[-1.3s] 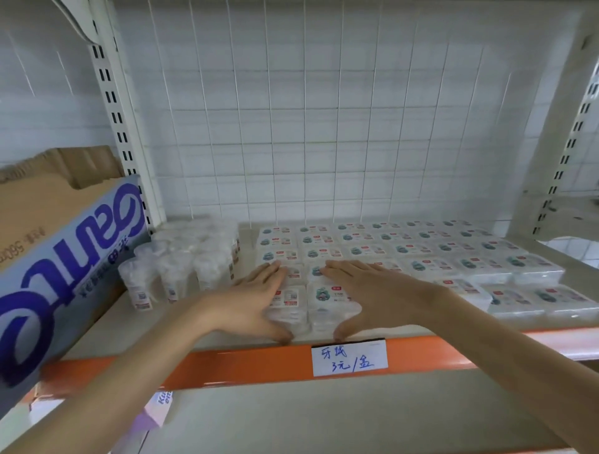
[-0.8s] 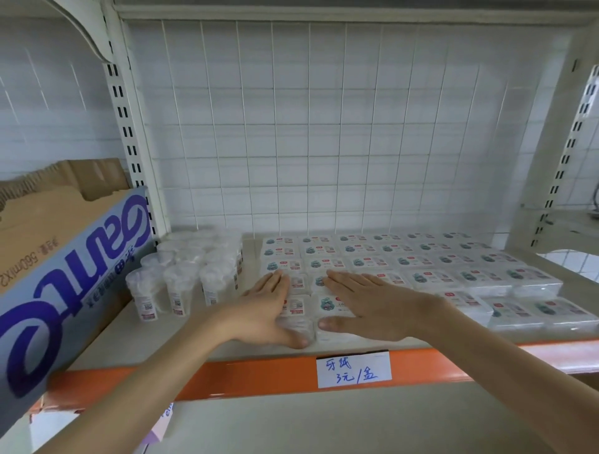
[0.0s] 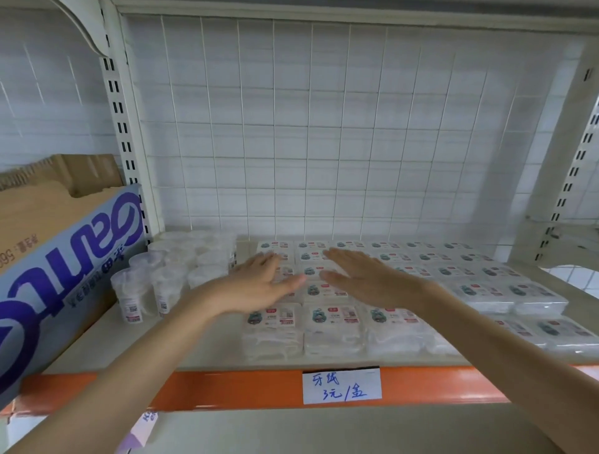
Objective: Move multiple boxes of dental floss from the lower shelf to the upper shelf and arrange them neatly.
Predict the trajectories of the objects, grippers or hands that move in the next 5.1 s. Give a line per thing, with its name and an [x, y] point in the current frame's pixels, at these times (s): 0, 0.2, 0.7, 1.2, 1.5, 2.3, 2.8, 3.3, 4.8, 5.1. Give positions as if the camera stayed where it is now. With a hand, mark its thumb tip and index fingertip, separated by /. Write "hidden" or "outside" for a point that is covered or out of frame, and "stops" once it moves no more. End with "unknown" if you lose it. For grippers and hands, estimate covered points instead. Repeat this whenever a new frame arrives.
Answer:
small clear cylindrical floss jar: [206, 282] [206, 282] [206, 282] [206, 282] [206, 282] [201, 291] stops
left hand: [305, 281]/[281, 254] [301, 262]/[284, 239] [296, 256]/[277, 242] [296, 248]/[289, 227] [290, 302]/[278, 281] [235, 277]/[235, 253] [158, 296]/[156, 272] [143, 297]/[166, 268] [177, 287]/[170, 265] [164, 278]/[170, 264]
right hand: [323, 275]/[323, 250] [322, 259]/[331, 242] [317, 259]/[328, 243] [319, 262]/[322, 241] [317, 298]/[323, 270] [282, 280]/[278, 270] [178, 280]/[199, 260] [194, 288]/[201, 271] [209, 289]/[204, 273] [212, 287]/[204, 272]

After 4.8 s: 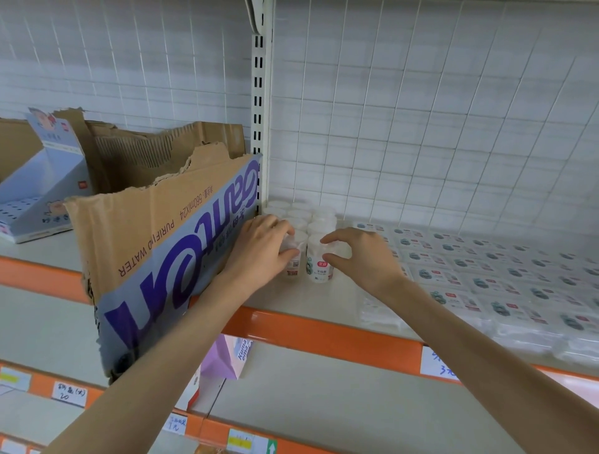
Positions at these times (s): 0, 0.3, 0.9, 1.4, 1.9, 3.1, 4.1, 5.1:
left hand: [299, 249]/[292, 229] [288, 239]/[292, 228] [292, 239]/[290, 229] [296, 243]/[290, 231] [248, 255]/[263, 225] [258, 233]/[259, 213] [282, 216]/[279, 218] [285, 214]/[288, 213]
right hand: [327, 255]/[322, 241] [329, 254]/[321, 240] [330, 252]/[321, 239] [327, 254]/[319, 238] [339, 235]/[331, 231] [326, 254]/[317, 238] [306, 233]/[314, 221] [312, 221]/[320, 213]

